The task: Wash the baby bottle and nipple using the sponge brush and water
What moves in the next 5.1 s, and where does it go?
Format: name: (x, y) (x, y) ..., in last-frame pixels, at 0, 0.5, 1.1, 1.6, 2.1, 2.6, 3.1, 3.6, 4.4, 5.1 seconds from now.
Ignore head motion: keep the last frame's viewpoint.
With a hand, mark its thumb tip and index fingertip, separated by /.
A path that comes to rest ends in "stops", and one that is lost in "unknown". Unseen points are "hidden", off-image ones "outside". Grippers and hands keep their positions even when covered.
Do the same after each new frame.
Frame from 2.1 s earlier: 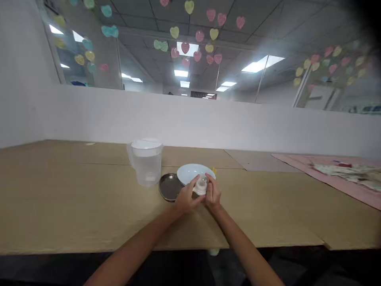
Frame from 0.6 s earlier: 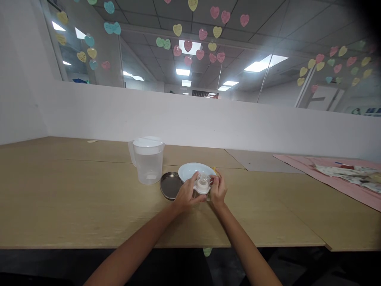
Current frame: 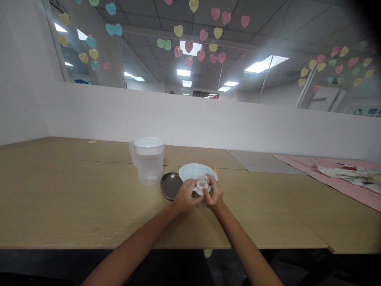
clear bottle cap: (203, 183) (207, 179) (208, 178) (228, 171) hidden hidden hidden hidden hidden hidden
left hand: (206, 196)/(203, 186) (207, 198)/(203, 180) (206, 196)/(204, 182) (207, 196)/(204, 182) (207, 197)/(204, 182) (206, 197)/(204, 182) (206, 197)/(203, 182) (207, 198)/(204, 182) (207, 197)/(200, 174) (206, 198)/(201, 175)
right hand: (204, 188)/(206, 176) (215, 180)/(211, 175) (209, 186)/(212, 179) (227, 176)/(235, 170) (212, 178)/(211, 174) (208, 179)/(203, 178) (209, 178)/(204, 180) (212, 175)/(207, 181) (200, 190)/(201, 184) (213, 177)/(209, 168)

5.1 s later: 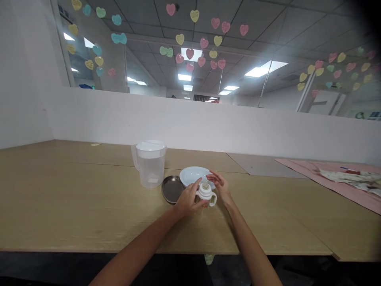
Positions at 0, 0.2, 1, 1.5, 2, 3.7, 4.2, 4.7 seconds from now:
white screw collar: (205, 190) (205, 189) (208, 184) (222, 176) (228, 176) hidden hidden hidden
clear silicone nipple: (205, 184) (205, 183) (208, 179) (217, 176) (223, 177) hidden hidden hidden
left hand: (207, 202)/(202, 178) (207, 201)/(202, 178) (207, 201)/(201, 178) (208, 201)/(201, 178) (208, 201)/(203, 180) (208, 200)/(205, 182) stops
right hand: (214, 181)/(210, 171) (205, 194)/(204, 172) (205, 188)/(204, 180) (220, 179)/(221, 171) (225, 176)/(228, 173) unknown

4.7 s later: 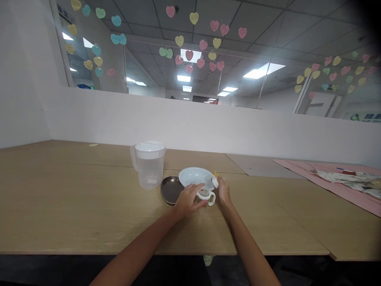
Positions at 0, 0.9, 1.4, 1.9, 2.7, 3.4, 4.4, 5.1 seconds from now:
white screw collar: hidden (220, 179) (217, 184) (220, 189) (220, 184) (213, 178) (203, 186) (203, 186)
left hand: (207, 202)/(205, 186) (207, 202)/(205, 185) (207, 202)/(205, 185) (207, 202)/(205, 185) (207, 201)/(206, 185) (207, 201)/(205, 185) (196, 189)/(189, 172) (161, 168)/(135, 170)

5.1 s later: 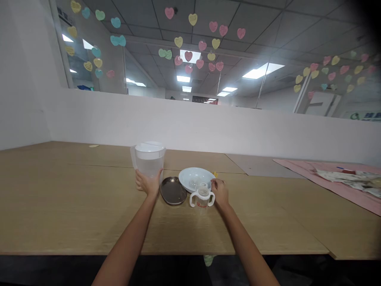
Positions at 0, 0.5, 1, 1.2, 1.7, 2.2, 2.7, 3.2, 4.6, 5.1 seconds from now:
translucent pitcher with white lid: (150, 164) (160, 162) (168, 165) (169, 165) (168, 165) (169, 165) (174, 161) (183, 170) (183, 170) (181, 168)
left hand: (161, 169)/(135, 170) (167, 171)/(148, 161) (173, 176)/(162, 162) (174, 176)/(163, 163) (174, 176)/(163, 163) (174, 176)/(164, 163) (177, 176)/(156, 161) (181, 182)/(168, 165) stops

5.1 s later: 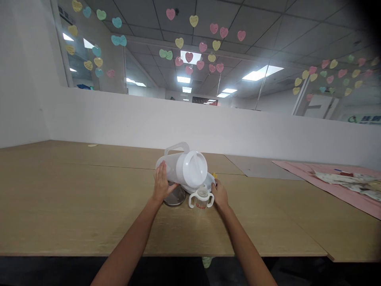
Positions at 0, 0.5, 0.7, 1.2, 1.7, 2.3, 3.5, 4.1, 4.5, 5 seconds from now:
clear silicone nipple: hidden hidden hidden hidden hidden hidden hidden hidden (191, 182) (183, 175)
translucent pitcher with white lid: (180, 168) (153, 160) (150, 162) (147, 164) stops
yellow sponge brush with green handle: (215, 176) (215, 176) (215, 176) (215, 176) (215, 176) (212, 174) (198, 178) stops
left hand: (180, 182)/(165, 164) (163, 169)/(139, 166) (161, 169)/(136, 168) (159, 169)/(134, 171) (162, 169)/(135, 168) (192, 188)/(196, 188) (198, 189)/(200, 192) (202, 186)/(201, 192) (196, 182)/(196, 177) (186, 175)/(178, 169)
right hand: (214, 183)/(214, 179) (222, 183)/(220, 179) (222, 186)/(221, 181) (217, 190)/(216, 190) (213, 189)/(214, 191) (213, 191)/(213, 193) (216, 179)/(215, 181) (217, 179)/(215, 181) (217, 179)/(216, 181) (215, 179)/(213, 186)

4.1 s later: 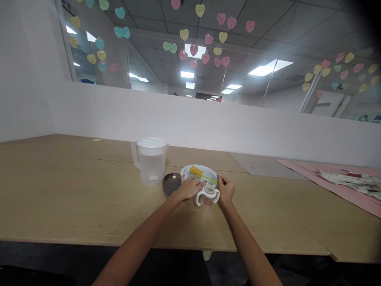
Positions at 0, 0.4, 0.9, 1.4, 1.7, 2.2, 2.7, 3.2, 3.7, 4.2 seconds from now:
clear silicone nipple: hidden (193, 177) (185, 171) stops
left hand: (203, 182)/(203, 188) (198, 177)/(198, 173) (188, 170)/(180, 164) (188, 171)/(187, 171) (187, 171)/(185, 171) (186, 170)/(186, 171) (184, 170)/(188, 176) (186, 171)/(187, 171) stops
right hand: (218, 175)/(217, 177) (219, 175)/(217, 177) (217, 175)/(214, 182) (216, 174)/(216, 184) (213, 176)/(214, 184) stops

